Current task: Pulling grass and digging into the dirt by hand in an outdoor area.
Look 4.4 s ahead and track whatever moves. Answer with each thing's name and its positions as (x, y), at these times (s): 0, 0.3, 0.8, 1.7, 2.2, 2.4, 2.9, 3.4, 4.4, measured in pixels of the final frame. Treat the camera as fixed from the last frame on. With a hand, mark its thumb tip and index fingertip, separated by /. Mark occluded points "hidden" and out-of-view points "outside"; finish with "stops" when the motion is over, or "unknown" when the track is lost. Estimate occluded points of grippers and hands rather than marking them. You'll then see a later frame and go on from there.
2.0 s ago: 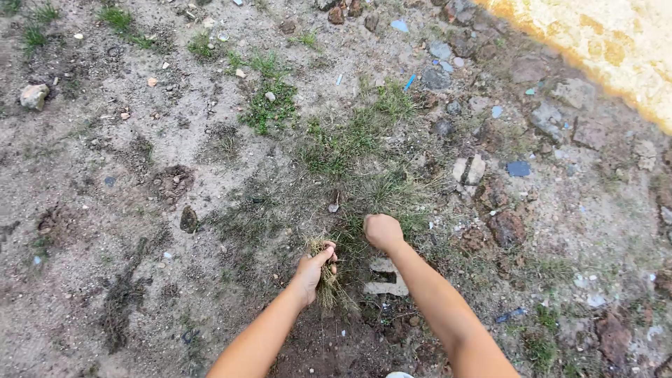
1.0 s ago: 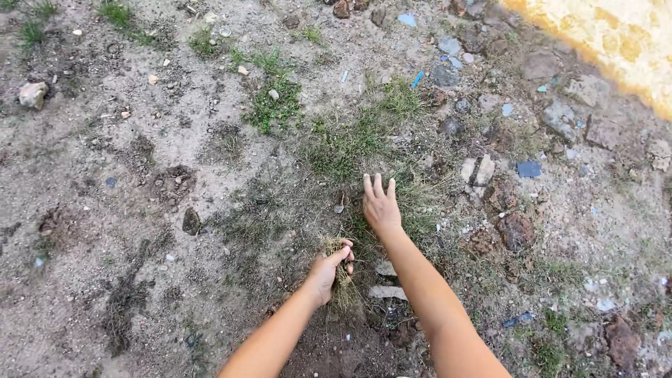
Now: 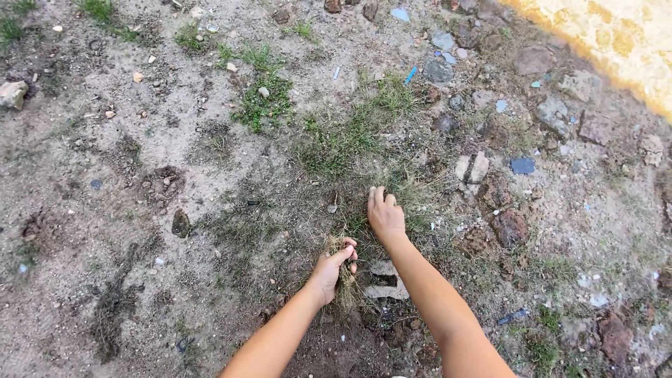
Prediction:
bunch of dry grass: (343, 272) (341, 270) (344, 269) (344, 273) (348, 260) (354, 265) (351, 269) (351, 270) (356, 265)
right hand: (376, 206)/(376, 186) (377, 202)/(384, 202) (374, 198)/(382, 198) (380, 201)/(382, 207) (387, 206)/(388, 203) (376, 198)/(360, 181) (377, 195)/(378, 184) (380, 196)/(386, 202) (402, 215)/(401, 210)

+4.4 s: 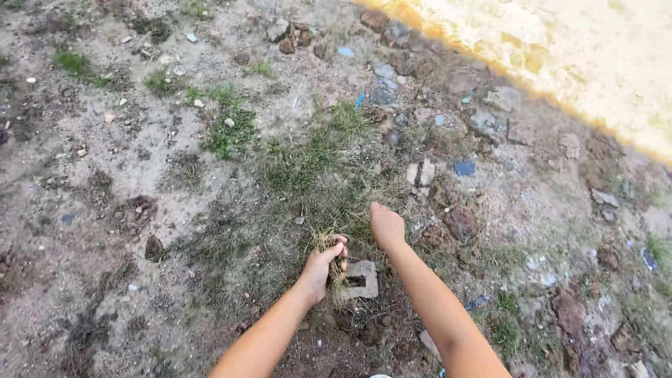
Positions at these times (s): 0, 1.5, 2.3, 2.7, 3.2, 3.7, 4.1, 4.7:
bunch of dry grass: (334, 261) (339, 254) (336, 261) (333, 259) (331, 258) (330, 261) (320, 263) (333, 262)
left hand: (341, 245)/(344, 242) (346, 238)/(349, 235) (344, 245)/(347, 242) (341, 241)/(344, 238) (338, 239)/(341, 235) (336, 240)/(339, 239) (325, 241)/(329, 239) (341, 244)/(345, 240)
right hand: (376, 217)/(375, 213) (374, 194)/(376, 200) (357, 209)/(362, 203) (361, 203)/(364, 204) (366, 206)/(369, 204) (356, 216)/(357, 219) (352, 256)/(347, 245) (367, 225)/(359, 206)

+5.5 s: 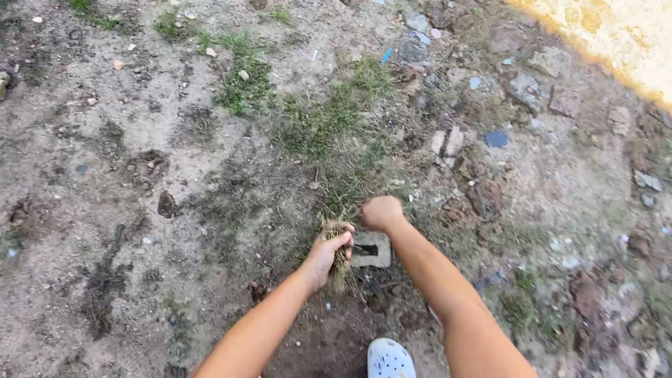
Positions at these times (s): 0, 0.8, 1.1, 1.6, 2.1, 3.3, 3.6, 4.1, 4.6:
bunch of dry grass: (339, 253) (333, 249) (333, 250) (320, 250) (331, 226) (349, 226) (342, 238) (272, 192) (193, 194)
left hand: (348, 234)/(351, 230) (341, 229)/(344, 225) (342, 231)/(345, 226) (327, 230)/(330, 225) (339, 206)/(336, 200) (358, 222)/(358, 213) (350, 229)/(350, 211) (278, 173)/(274, 166) (191, 174)/(189, 167)
right hand: (371, 215)/(375, 218) (362, 222)/(366, 211) (375, 213)/(379, 208) (329, 244)/(340, 238) (340, 223)/(338, 208) (396, 171)/(396, 172) (365, 191)/(367, 197) (285, 181)/(281, 176) (229, 173)/(233, 162)

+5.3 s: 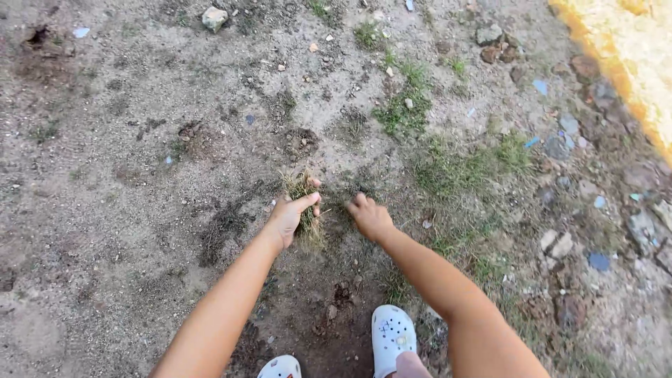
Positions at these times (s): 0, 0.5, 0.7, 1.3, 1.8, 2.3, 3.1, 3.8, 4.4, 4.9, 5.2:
bunch of dry grass: (304, 207) (308, 203) (312, 204) (313, 220) (328, 226) (328, 226) (316, 223) (314, 226) (340, 236) (355, 224) (381, 204)
left hand: (317, 195)/(318, 186) (318, 190)/(318, 180) (318, 190)/(317, 181) (319, 204)/(317, 197) (334, 212)/(333, 203) (335, 212)/(334, 203) (322, 211)/(321, 202) (321, 212)/(320, 204) (349, 226)/(349, 216) (365, 213)/(365, 204) (393, 196)/(393, 187)
right hand: (361, 218)/(347, 203) (348, 207)/(348, 207) (347, 206)/(348, 206) (382, 204)/(373, 190) (364, 209)/(368, 197) (357, 208)/(364, 204) (378, 211)/(384, 214) (346, 188)/(349, 184) (395, 209)/(396, 205) (403, 203)/(404, 187) (398, 199)/(403, 194)

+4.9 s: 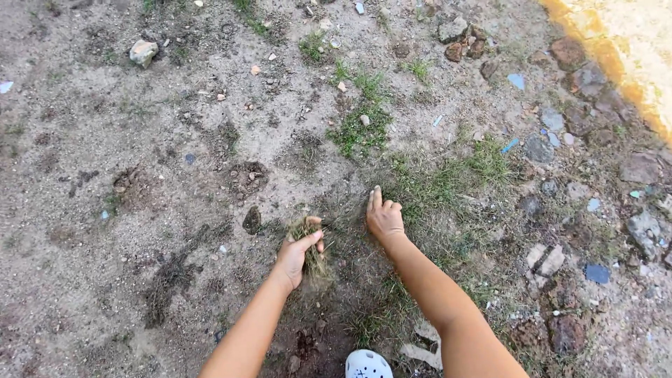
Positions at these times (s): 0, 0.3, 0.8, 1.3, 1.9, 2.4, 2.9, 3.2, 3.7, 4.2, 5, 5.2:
bunch of dry grass: (310, 247) (332, 224) (338, 213) (336, 221) (348, 224) (348, 225) (352, 221) (351, 221) (352, 219) (353, 220) (364, 227) (360, 225)
left hand: (319, 234)/(319, 223) (344, 214)/(345, 204) (354, 207)/(357, 197) (350, 214)/(353, 204) (362, 219)/(365, 208) (362, 218)/(365, 210) (364, 212)/(366, 202) (363, 210)/(364, 201) (364, 210)/(365, 200) (364, 210)/(366, 201) (376, 218)/(379, 208) (373, 216)/(374, 207)
right hand: (375, 209)/(375, 191) (369, 206)/(375, 198) (377, 212)/(378, 214) (394, 210)/(396, 197) (386, 207)/(389, 211) (374, 208)/(377, 210) (373, 167)/(371, 149) (381, 159)/(386, 158) (387, 179)/(389, 176) (398, 165)/(405, 169) (394, 183)/(397, 179) (402, 177)/(413, 155)

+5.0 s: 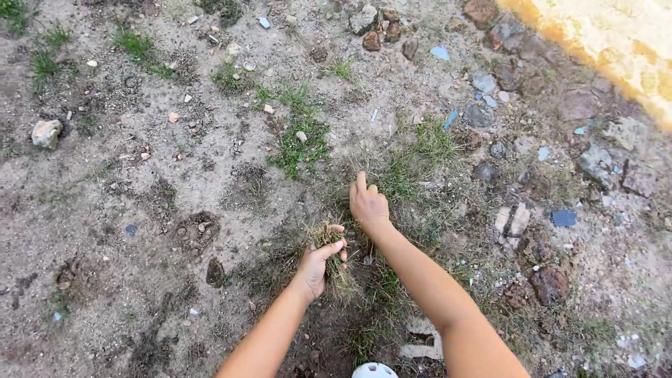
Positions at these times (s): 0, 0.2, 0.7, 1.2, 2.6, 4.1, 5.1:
bunch of dry grass: (332, 255) (328, 253) (327, 256) (332, 258) (329, 264) (318, 260) (319, 260)
left hand: (341, 242)/(343, 230) (338, 241)/(337, 230) (337, 243)/(337, 231) (342, 247)/(343, 234) (340, 253)/(342, 240) (329, 249)/(329, 237) (330, 249)/(332, 237)
right hand: (355, 194)/(357, 189) (362, 184)/(366, 160) (365, 185)/(367, 185) (371, 202)/(373, 196) (362, 241)/(364, 236) (337, 226)/(328, 204) (362, 245)/(366, 236)

